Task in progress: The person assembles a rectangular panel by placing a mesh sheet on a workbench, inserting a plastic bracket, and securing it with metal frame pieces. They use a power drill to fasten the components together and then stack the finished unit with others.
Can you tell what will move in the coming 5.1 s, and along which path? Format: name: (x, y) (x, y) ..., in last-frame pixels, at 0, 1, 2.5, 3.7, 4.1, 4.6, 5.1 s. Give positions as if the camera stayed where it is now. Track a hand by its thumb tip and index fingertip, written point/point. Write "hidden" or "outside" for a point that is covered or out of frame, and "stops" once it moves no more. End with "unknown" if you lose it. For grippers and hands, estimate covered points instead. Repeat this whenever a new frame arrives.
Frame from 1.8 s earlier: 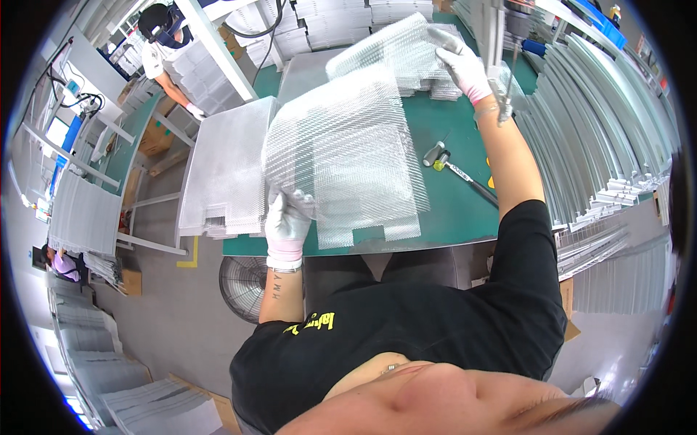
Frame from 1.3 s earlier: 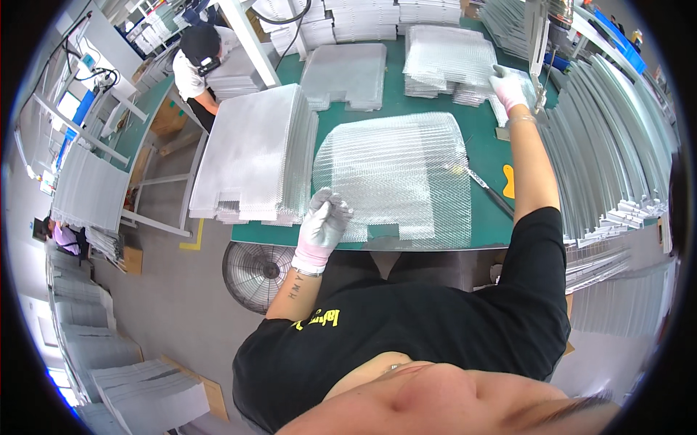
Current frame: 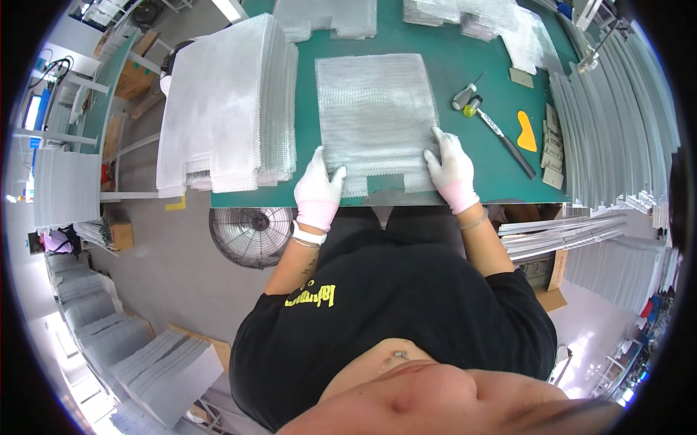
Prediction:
fine notched metal mesh sheet: (327, 14) (327, 14) (309, 0) outside outside (381, 131) (382, 130)
left hand: (343, 169)/(319, 147) (346, 172)/(343, 149) (351, 168)/(344, 146) (353, 169)/(345, 147) (353, 172)/(336, 137) (338, 178)/(311, 154) (338, 184)/(312, 157)
right hand: (428, 152)/(435, 128) (354, 17)/(366, 8) (350, 9)/outside outside (454, 28)/outside (443, 172)/(453, 136) (442, 178)/(448, 143)

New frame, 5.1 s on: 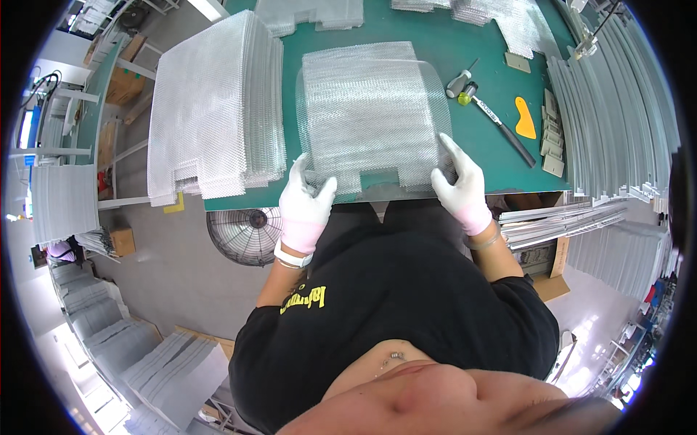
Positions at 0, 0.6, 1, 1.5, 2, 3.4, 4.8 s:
fine notched metal mesh sheet: (372, 124) (377, 128) (379, 125) (387, 66) (359, 87) (365, 113) (367, 110)
left hand: (331, 181)/(302, 155) (315, 180)/(299, 157) (348, 173)/(343, 148) (345, 163)/(339, 147) (329, 175)/(282, 142) (334, 164)/(299, 134) (347, 164)/(323, 133)
right hand: (438, 170)/(443, 134) (447, 166)/(455, 132) (457, 139)/(460, 110) (529, 95)/(539, 53) (443, 165)/(447, 134) (427, 159)/(431, 131) (420, 150)/(430, 118)

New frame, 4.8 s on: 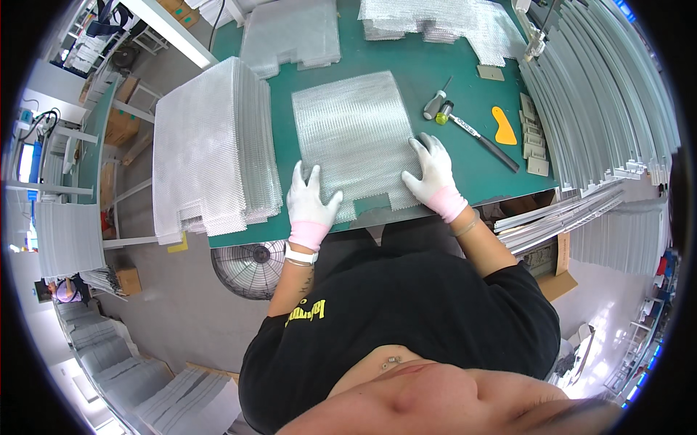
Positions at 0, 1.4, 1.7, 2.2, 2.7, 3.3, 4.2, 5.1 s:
notched metal mesh sheet: (468, 20) (468, 20) (468, 20) (468, 20) (465, 18) (465, 14) (361, 43) (354, 145)
right hand: (406, 173)/(412, 141) (416, 153)/(415, 127) (415, 151)/(415, 130) (428, 136)/(430, 123) (476, 44)/(489, 44) (485, 38)/(496, 35) (395, 175)/(422, 123) (406, 171)/(418, 133)

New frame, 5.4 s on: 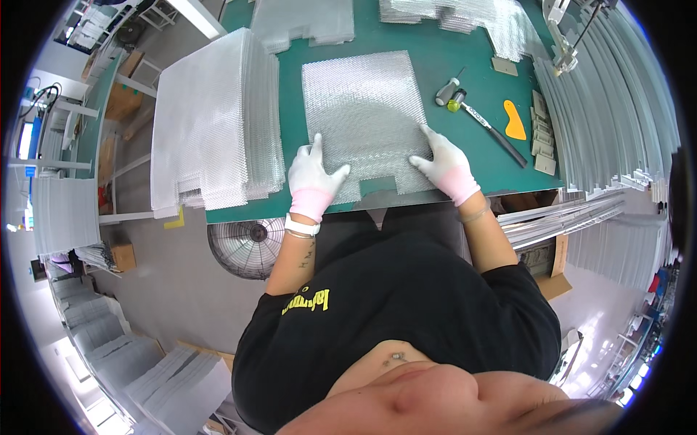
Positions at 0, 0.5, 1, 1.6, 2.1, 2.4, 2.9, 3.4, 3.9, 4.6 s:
stack of notched metal mesh sheets: (365, 125) (364, 121) (374, 144) (372, 138) (373, 143) (373, 143) (373, 145) (373, 143) (373, 143) (380, 164)
notched metal mesh sheet: (365, 123) (366, 122) (376, 146) hidden hidden hidden hidden hidden hidden hidden
gray-green plastic bracket: (504, 66) (504, 66) (508, 78) (367, 243) (399, 231) (394, 220) (392, 217) (389, 220) (400, 214) (431, 220)
left hand: (346, 168)/(315, 135) (341, 167)/(326, 129) (337, 216)/(323, 185) (343, 204)/(348, 205) (354, 216)/(362, 210) (365, 205)/(373, 204) (368, 209)/(375, 208) (380, 214)/(387, 218) (389, 218)/(393, 205) (420, 206)/(423, 173)
right hand: (415, 159)/(425, 126) (448, 104)/(451, 94) (505, 76)/(514, 69) (374, 233)/(377, 210) (398, 229)/(390, 218) (403, 212)/(391, 206) (397, 211)/(393, 206) (414, 200)/(409, 204) (393, 212)/(377, 218) (430, 206)/(421, 208)

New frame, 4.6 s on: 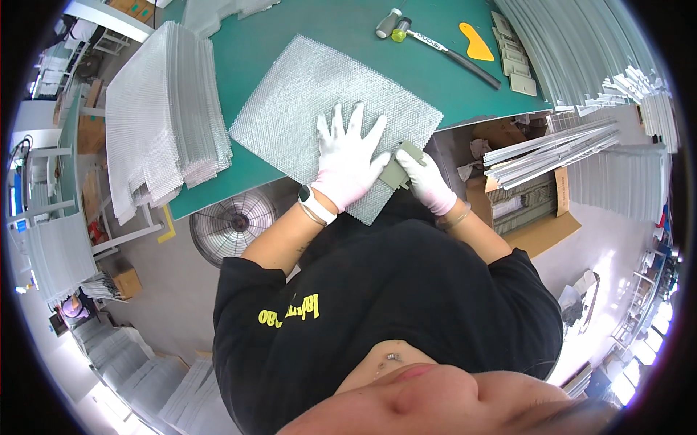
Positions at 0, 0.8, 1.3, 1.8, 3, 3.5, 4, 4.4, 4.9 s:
stack of notched metal mesh sheets: (330, 116) (334, 120) (334, 119) (333, 120) (326, 80) stops
gray-green plastic bracket: (401, 165) (396, 175) (392, 176) (388, 174) (356, 133) stops
bendable metal frame strip: hidden hidden hidden hidden (559, 143) (518, 151) (485, 149) (460, 138) (512, 234)
left hand: (386, 154)/(381, 116) (383, 161)/(382, 124) (379, 161)/(382, 126) (380, 157)/(381, 126) (392, 218)/(401, 205) (431, 185)/(436, 155) (381, 184)/(392, 163) (325, 176)/(340, 152) (198, 208)/(230, 201)
right hand: (399, 151)/(391, 157) (400, 152)/(393, 158) (396, 153)/(388, 162) (398, 150)/(383, 155) (490, 162)/(488, 159) (444, 180)/(444, 175) (438, 161)/(420, 154) (500, 127)/(484, 116) (624, 129)/(611, 127)

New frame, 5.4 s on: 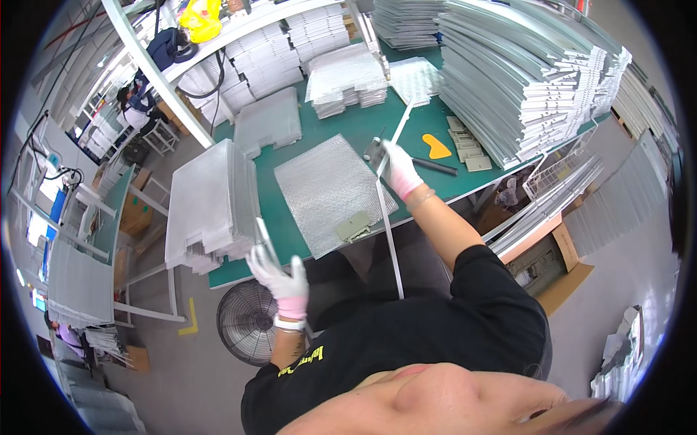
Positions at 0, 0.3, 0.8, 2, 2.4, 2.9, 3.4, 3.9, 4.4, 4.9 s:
stack of notched metal mesh sheets: (332, 194) (332, 214) (302, 165) (313, 167) (315, 180) (313, 182) (300, 162) (268, 75) (276, 95) (268, 110)
gray-green plastic bracket: (354, 226) (340, 261) (312, 201) (319, 205) (330, 212) (330, 218) (329, 227) (294, 152) (306, 172) (307, 188)
bendable metal frame strip: (390, 239) (389, 236) (396, 236) (393, 238) (405, 235) (404, 245) (402, 240) (368, 182) (371, 180) (367, 174)
left hand: (294, 260)/(265, 246) (372, 254)/(385, 250) (348, 178)/(355, 174) (359, 184)/(361, 181) (358, 212)/(363, 203) (288, 239)/(280, 217) (277, 257)/(255, 231) (233, 178)/(228, 172) (259, 195)/(249, 182) (227, 188)/(219, 172)
right hand: (383, 140)/(378, 148) (376, 212)/(373, 212) (386, 215)/(381, 193) (386, 230)/(383, 208) (358, 183)/(358, 183) (364, 190)/(362, 191) (372, 193)/(368, 186) (346, 117)/(360, 121) (358, 142)/(355, 133) (354, 120)/(354, 108)

